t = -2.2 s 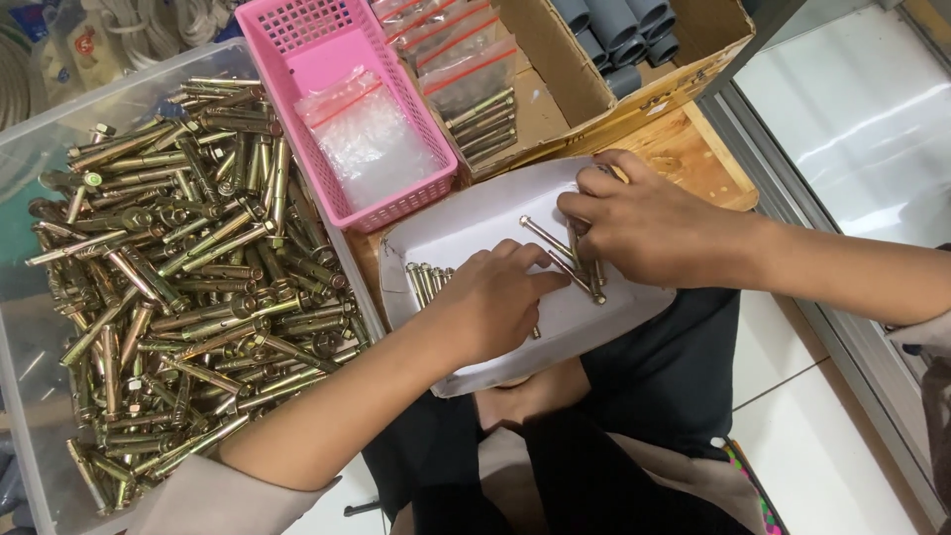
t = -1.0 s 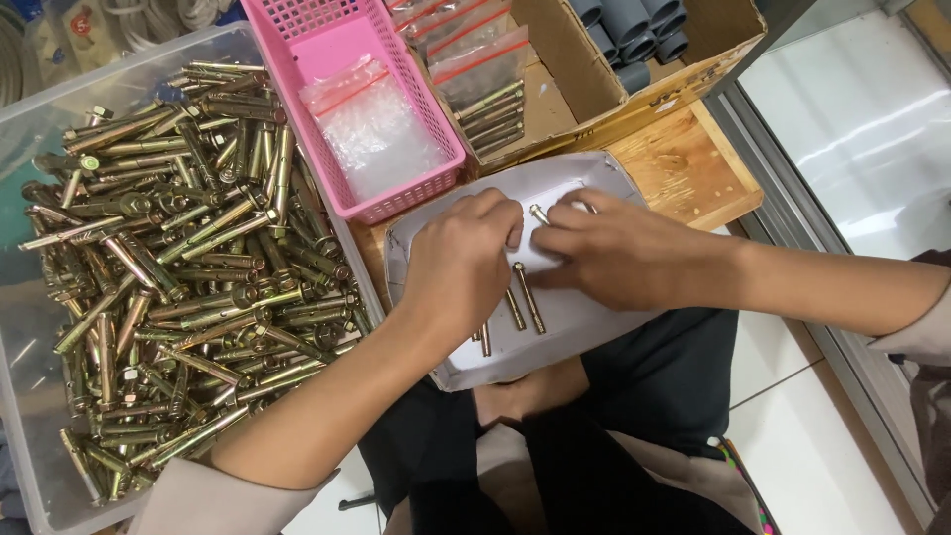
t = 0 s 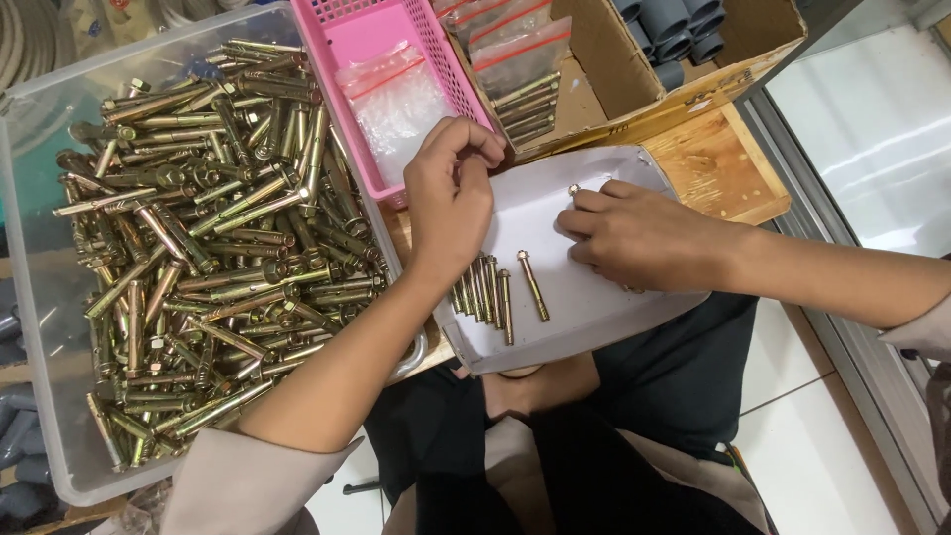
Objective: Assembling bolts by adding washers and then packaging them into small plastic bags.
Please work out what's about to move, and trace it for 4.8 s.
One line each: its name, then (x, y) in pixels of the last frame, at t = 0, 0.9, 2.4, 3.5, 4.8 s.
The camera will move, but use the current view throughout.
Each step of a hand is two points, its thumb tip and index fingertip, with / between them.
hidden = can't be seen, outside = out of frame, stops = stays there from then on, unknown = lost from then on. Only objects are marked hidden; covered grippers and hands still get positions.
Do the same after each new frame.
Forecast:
clear zip bag with red seal: (397, 110) (397, 110) (397, 110) (369, 115) (587, 218)
left hand: (467, 157)/(501, 161) (469, 160)/(503, 164) (462, 154)/(500, 164) (331, 94)/(326, 66) (537, 251)/(563, 246)
right hand: (599, 259)/(592, 257) (573, 288)/(527, 303) (531, 282)/(457, 291) (361, 96)/(352, 78) (666, 206)/(676, 201)

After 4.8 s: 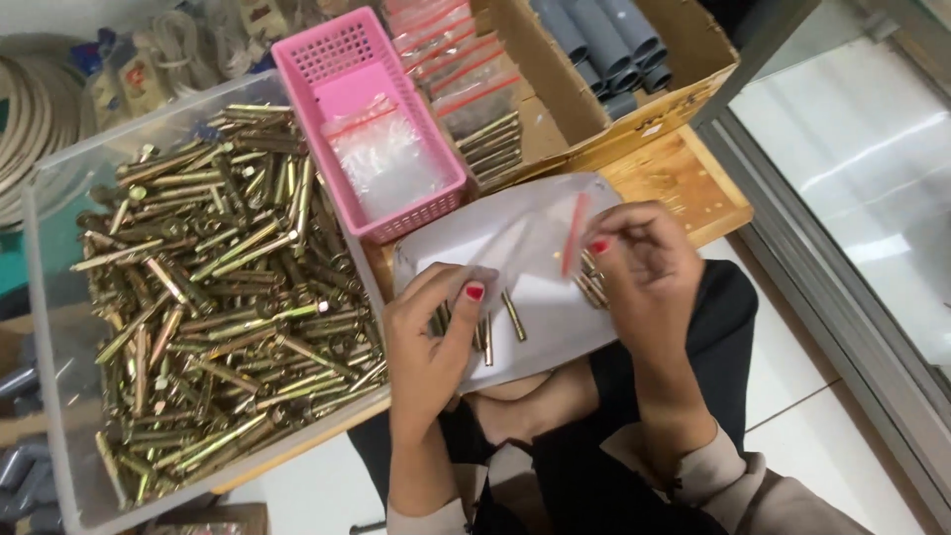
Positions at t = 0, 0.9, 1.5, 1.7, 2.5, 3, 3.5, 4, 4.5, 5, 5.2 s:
clear zip bag with red seal: (523, 250) (511, 265) (525, 281) (529, 285) (458, 266) (458, 265) (485, 295) (491, 300) (485, 299) (457, 299) (439, 304)
gold anchor bolt: (511, 312) (511, 312) (511, 312) (511, 312) (504, 315) (499, 317) (594, 255) (600, 255) (531, 287) (497, 273) (487, 268)
left hand: (470, 283)/(496, 277) (446, 292)/(490, 279) (462, 307)/(493, 281) (472, 364)/(497, 284) (411, 311)/(432, 256) (407, 309)/(433, 257) (426, 315)/(459, 266) (441, 322)/(470, 276) (484, 324)/(480, 278) (413, 317)/(444, 277) (394, 316)/(442, 271)
right hand: (593, 233)/(603, 228) (575, 241)/(583, 224) (605, 285)/(605, 274) (596, 292)/(589, 283) (492, 328)/(512, 312) (507, 295)/(498, 263) (632, 243)/(658, 228) (637, 241)/(665, 230) (543, 274)/(584, 242) (508, 309)/(509, 290) (508, 288)/(510, 274)

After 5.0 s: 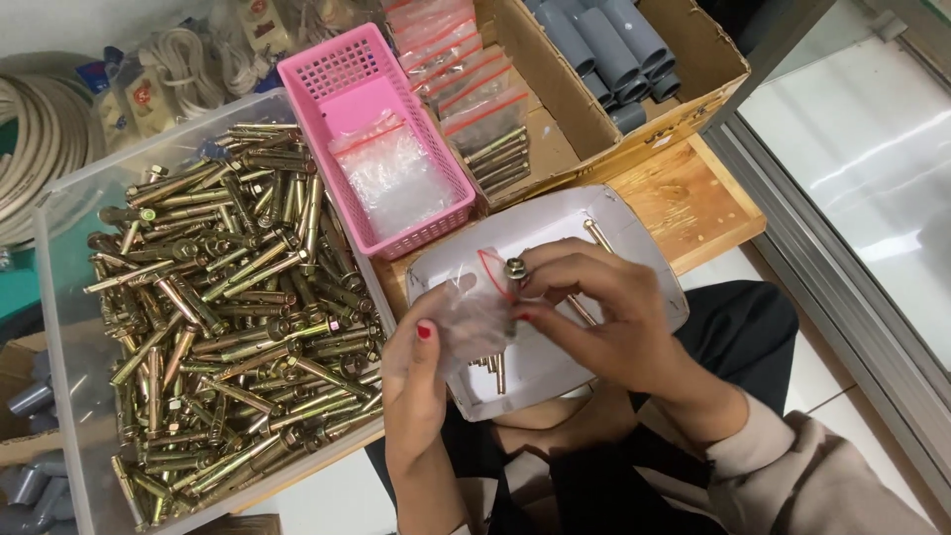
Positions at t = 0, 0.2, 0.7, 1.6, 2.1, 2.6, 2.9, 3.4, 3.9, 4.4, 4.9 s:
clear zip bag with red seal: (473, 309) (455, 314) (438, 297) (410, 270) (404, 277) (405, 271) (429, 276) (427, 281) (438, 286) (459, 290) (460, 287)
gold anchor bolt: (513, 282) (502, 279) (448, 294) (379, 312) (348, 320) (359, 331) (379, 335) (379, 339) (387, 342) (401, 345) (406, 339)
gold anchor bolt: (499, 366) (499, 366) (499, 366) (499, 366) (499, 366) (499, 366) (495, 356) (488, 340) (554, 196) (576, 219) (569, 228)
left hand: (428, 327)/(459, 286) (410, 327)/(456, 280) (406, 332)/(438, 276) (357, 313)/(374, 275) (351, 300)/(367, 266) (310, 305)/(356, 255) (348, 312)/(385, 260) (348, 315)/(385, 261) (368, 318)/(403, 258) (385, 321)/(427, 263) (387, 317)/(428, 264)
right hand: (524, 320)/(526, 300) (526, 299)/(528, 286) (460, 269)/(476, 264) (480, 264)/(483, 255) (487, 218)/(471, 182) (489, 358)/(481, 368) (507, 378)/(496, 375) (520, 349)/(481, 343) (568, 209)/(583, 127) (589, 228)/(622, 172) (586, 225)/(612, 188)

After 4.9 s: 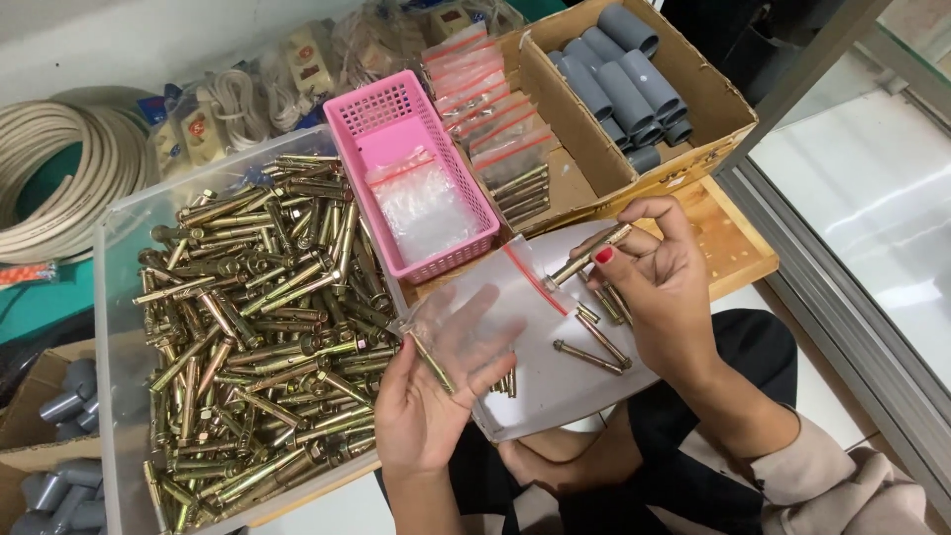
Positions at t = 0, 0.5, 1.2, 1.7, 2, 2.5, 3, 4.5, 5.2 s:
clear zip bag with red seal: (481, 312) (472, 322) (473, 320) (467, 320) (481, 313) (498, 322) (493, 311) (456, 241) (401, 265)
gold anchor bolt: (429, 360) (432, 357) (439, 349) (444, 365) (461, 364) (464, 365) (488, 368) (452, 299) (365, 322)
gold anchor bolt: (587, 257) (547, 286) (524, 313) (506, 320) (504, 317) (499, 340) (496, 354) (458, 307) (368, 323)
left hand: (412, 338)/(451, 289) (448, 349)/(451, 296) (495, 340)/(469, 313) (449, 330)/(470, 315) (425, 335)/(467, 301) (445, 330)/(483, 310) (476, 364)/(485, 346) (424, 293)/(441, 251) (349, 308)/(351, 271)
right hand: (602, 255)/(627, 221) (557, 290)/(575, 246) (532, 310)/(546, 263) (530, 312)/(517, 257) (533, 294)/(514, 243) (517, 334)/(506, 336) (549, 286)/(527, 268) (527, 219)/(520, 210) (499, 339)/(502, 318)

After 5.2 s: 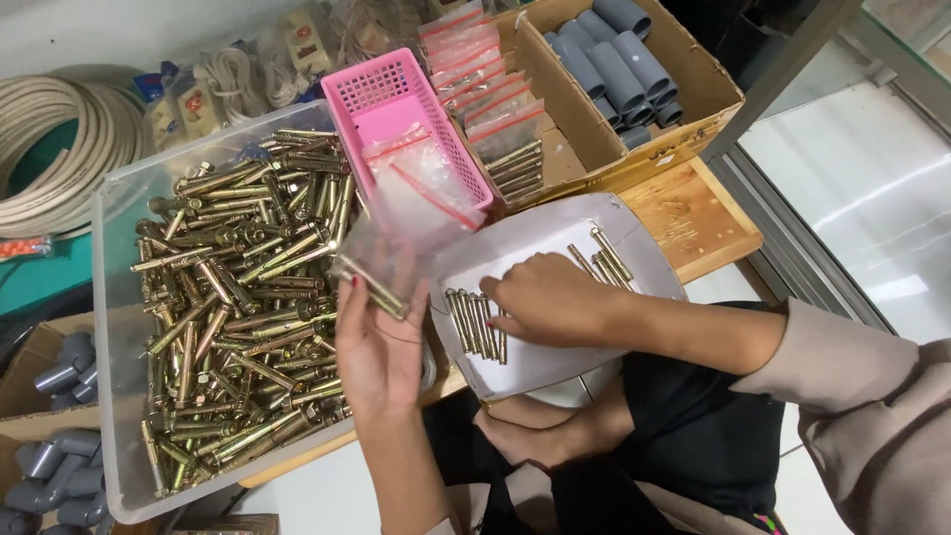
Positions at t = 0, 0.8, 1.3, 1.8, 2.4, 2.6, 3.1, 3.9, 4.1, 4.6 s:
clear zip bag with red seal: (407, 238) (459, 240) (477, 261) (478, 261) (436, 257) (438, 252) (471, 233) (398, 241) (412, 241) (431, 242)
gold anchor bolt: (370, 293) (410, 286) (420, 295) (419, 295) (411, 294) (416, 295) (475, 291) (381, 300) (389, 298) (395, 297)
gold anchor bolt: (376, 284) (417, 279) (428, 289) (428, 289) (418, 287) (423, 287) (478, 283) (385, 292) (394, 289) (401, 287)
gold anchor bolt: (501, 333) (549, 270) (591, 182) (521, 230) (445, 251) (455, 271) (465, 275) (380, 280) (391, 277) (402, 273)
left hand: (355, 277)/(358, 243) (375, 286)/(398, 253) (381, 292)/(424, 244) (395, 295)/(424, 244) (419, 296)/(417, 248) (425, 296)/(417, 238) (444, 300)/(452, 239) (351, 281)/(369, 254) (360, 278)/(380, 254) (350, 279)/(387, 242)
right hand: (501, 314)/(503, 295) (537, 285)/(535, 278) (612, 181)/(636, 144) (548, 235)/(555, 197) (494, 255)/(465, 202) (482, 225)/(470, 211) (484, 202)/(473, 200) (482, 301)/(476, 277) (486, 318)/(481, 290) (489, 324)/(497, 314)

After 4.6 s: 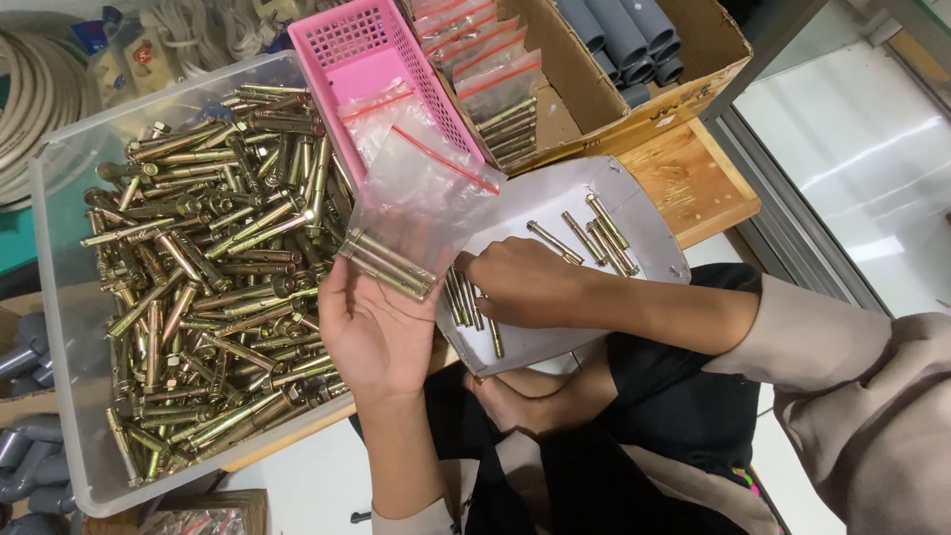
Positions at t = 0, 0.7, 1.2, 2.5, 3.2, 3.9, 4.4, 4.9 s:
clear zip bag with red seal: (421, 213) (441, 221) (453, 221) (406, 255) (403, 246) (390, 239) (403, 225) (412, 230)
gold anchor bolt: (383, 273) (395, 278) (404, 278) (382, 282) (389, 298) (379, 294) (383, 294) (387, 298)
gold anchor bolt: (389, 263) (403, 269) (411, 269) (387, 272) (394, 289) (382, 286) (386, 281) (390, 286)
gold anchor bolt: (395, 254) (410, 261) (418, 260) (391, 263) (398, 278) (385, 279) (388, 269) (393, 274)
gold anchor bolt: (478, 294) (542, 133) (515, 163) (425, 261) (402, 265) (386, 273) (391, 257) (396, 261)
left hand: (332, 256)/(372, 213) (368, 274)/(388, 237) (378, 271)/(405, 227) (399, 267)/(388, 233) (369, 266)/(387, 235) (325, 276)/(375, 219) (313, 266)/(360, 225) (330, 265)/(370, 229)
right hand: (483, 298)/(491, 287) (586, 126)/(607, 98) (557, 150)/(567, 132) (459, 316)/(452, 253) (467, 252)/(445, 248) (457, 249)/(410, 193) (490, 242)/(493, 247) (474, 299)/(479, 273)

